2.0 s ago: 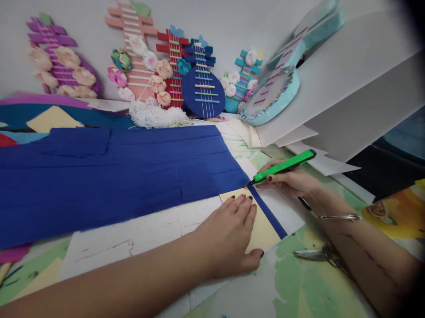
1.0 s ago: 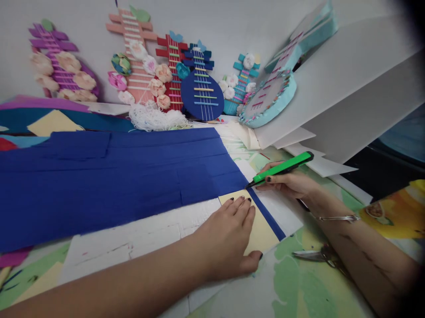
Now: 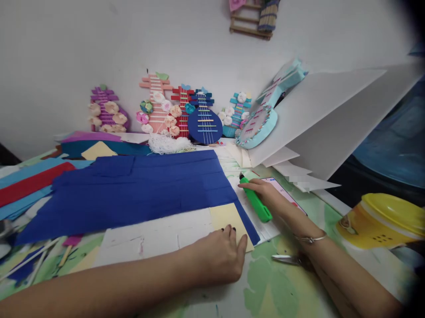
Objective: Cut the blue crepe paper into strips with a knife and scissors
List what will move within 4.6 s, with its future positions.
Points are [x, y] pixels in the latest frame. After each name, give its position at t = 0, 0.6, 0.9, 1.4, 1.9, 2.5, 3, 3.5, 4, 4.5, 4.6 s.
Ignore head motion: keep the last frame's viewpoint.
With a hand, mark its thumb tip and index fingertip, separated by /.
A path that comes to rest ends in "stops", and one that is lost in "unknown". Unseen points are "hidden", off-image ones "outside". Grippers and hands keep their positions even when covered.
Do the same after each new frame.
gold-handled scissors: [297, 261] [297, 261] [297, 261] [297, 261] [297, 261] [297, 261] [297, 261] [297, 261] [297, 261] [297, 261] [307, 262]
pale yellow card template: [229, 223] [231, 232] [222, 230] [172, 233] [148, 237] stops
large dark blue crepe paper sheet: [143, 189] [143, 189] [143, 189] [143, 189] [142, 192] [143, 193] [144, 192] [143, 194] [136, 194] stops
left hand: [235, 254]/[245, 236] [252, 271]/[255, 234] [241, 276]/[242, 235] [212, 274]/[193, 250] [204, 263]/[186, 231] [215, 254]/[207, 217] [214, 259]/[209, 216] [211, 265]/[209, 220] [212, 266]/[210, 219] [225, 262]/[210, 247] [232, 264]/[222, 251]
right hand: [253, 191]/[238, 187] [255, 192]/[241, 191] [237, 194]/[238, 197] [231, 193]/[235, 198] [231, 189]/[236, 193] [236, 207]/[238, 206] [235, 201]/[234, 200] [237, 216]/[240, 216] [242, 204]/[250, 208] [320, 264]/[312, 261] [317, 269]/[307, 262]

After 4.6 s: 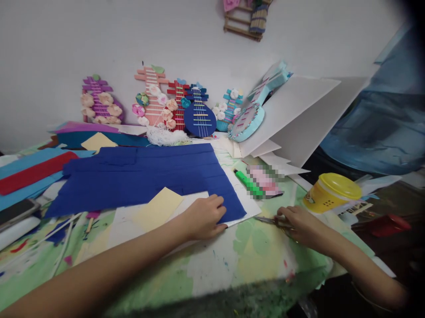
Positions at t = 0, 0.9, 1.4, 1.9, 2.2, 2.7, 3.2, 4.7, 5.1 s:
gold-handled scissors: [279, 222] [290, 176] [261, 196] [256, 205] [254, 203] stops
large dark blue crepe paper sheet: [145, 177] [148, 173] [155, 172] [168, 170] [171, 170] stops
left hand: [225, 225]/[218, 218] [233, 218]/[229, 225] [235, 214]/[236, 217] [240, 217]/[243, 216] [243, 219]/[243, 217] [243, 220]/[244, 218] [243, 220]/[244, 218] [240, 213]/[242, 210] [240, 214]/[242, 212]
right hand: [286, 228]/[279, 224] [295, 199]/[286, 189] [269, 226]/[276, 246] [255, 229]/[264, 250] [250, 229]/[263, 245] [249, 230]/[263, 245] [249, 230]/[262, 247] [247, 229]/[261, 246] [246, 228]/[263, 244]

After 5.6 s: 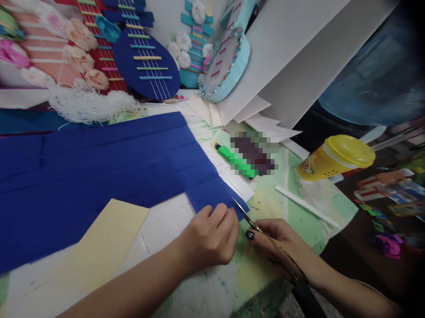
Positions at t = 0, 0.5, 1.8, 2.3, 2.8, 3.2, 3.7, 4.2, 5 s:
gold-handled scissors: [260, 232] [260, 233] [257, 228] [255, 227] [254, 227] [256, 226] [252, 220] stops
left hand: [234, 220]/[236, 215] [235, 220]/[237, 215] [236, 224]/[237, 216] [238, 226]/[239, 217] [238, 226]/[239, 217] [237, 225]/[239, 217] [239, 229]/[241, 220] stops
right hand: [244, 236]/[264, 245] [244, 237]/[265, 248] [240, 232]/[261, 248] [237, 230]/[257, 243] [237, 229]/[257, 243] [244, 229]/[256, 246] [238, 227]/[253, 242] [238, 227]/[251, 240] [239, 230]/[254, 242]

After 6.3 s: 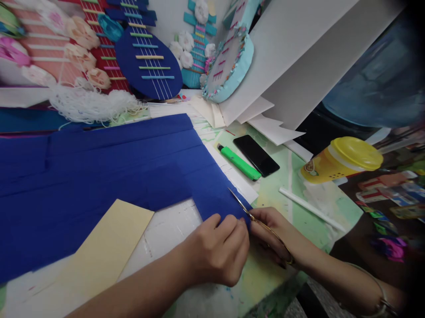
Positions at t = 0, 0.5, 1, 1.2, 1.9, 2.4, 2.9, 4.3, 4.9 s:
gold-handled scissors: [254, 219] [254, 220] [255, 219] [255, 216] [257, 220] [254, 216] [250, 213] [255, 217] [249, 210]
left hand: [245, 239]/[245, 232] [245, 239]/[244, 233] [239, 221]/[241, 203] [232, 218]/[230, 203] [229, 217]/[233, 209] [234, 224]/[238, 216] [235, 227]/[239, 217] [236, 229]/[238, 222] [236, 233]/[239, 223]
right hand: [241, 227]/[249, 237] [237, 228]/[251, 240] [244, 227]/[252, 232] [246, 226]/[247, 220] [245, 229]/[256, 235] [245, 224]/[249, 232] [239, 215]/[243, 226] [244, 220]/[263, 240] [239, 211]/[256, 234]

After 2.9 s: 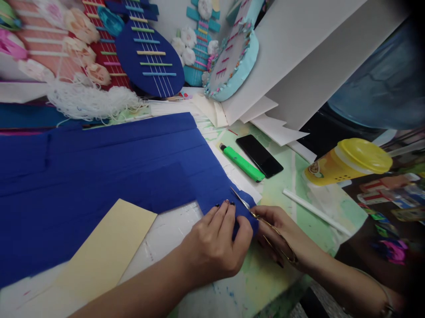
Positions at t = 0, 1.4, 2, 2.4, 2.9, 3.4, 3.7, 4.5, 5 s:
gold-handled scissors: [258, 217] [262, 222] [256, 214] [255, 214] [256, 216] [257, 217] [261, 222] [280, 230] [292, 235]
large dark blue crepe paper sheet: [102, 187] [104, 187] [104, 186] [104, 187] [103, 188] [104, 187] [100, 189] [49, 199] [58, 194]
left hand: [239, 230]/[244, 220] [240, 232]/[242, 225] [241, 237]/[243, 227] [241, 240]/[244, 228] [241, 240]/[244, 228] [241, 240]/[245, 228] [240, 236]/[244, 227] [205, 159]/[204, 160] [202, 159]/[198, 158]
right hand: [244, 218]/[247, 229] [248, 223]/[268, 244] [243, 213]/[261, 237] [239, 215]/[255, 237] [238, 216]/[254, 236] [238, 218]/[255, 239] [243, 225]/[259, 242] [263, 214]/[248, 195] [247, 230]/[236, 205]

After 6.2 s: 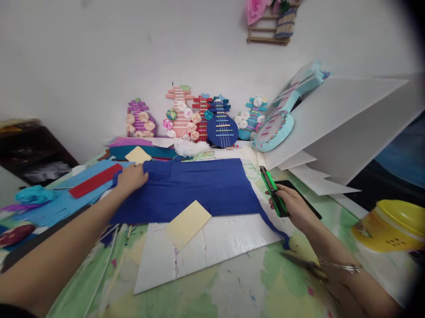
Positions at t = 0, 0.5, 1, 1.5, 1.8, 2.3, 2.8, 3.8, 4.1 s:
green utility knife: [274, 192] [270, 192] [276, 193] [281, 193] [282, 194] [284, 193] [287, 201] [283, 204] [284, 203]
pale yellow card template: [188, 225] [188, 225] [188, 225] [187, 229] [168, 246] [181, 251] stops
left hand: [151, 172]/[146, 169] [140, 180]/[137, 177] unknown
right hand: [274, 192]/[267, 193] [265, 194]/[268, 195] [276, 185]/[271, 196] [281, 185]/[279, 199] [277, 186]/[277, 194] [286, 203]/[284, 195] [302, 208]/[289, 200] [295, 209]/[283, 202] [296, 208]/[284, 202]

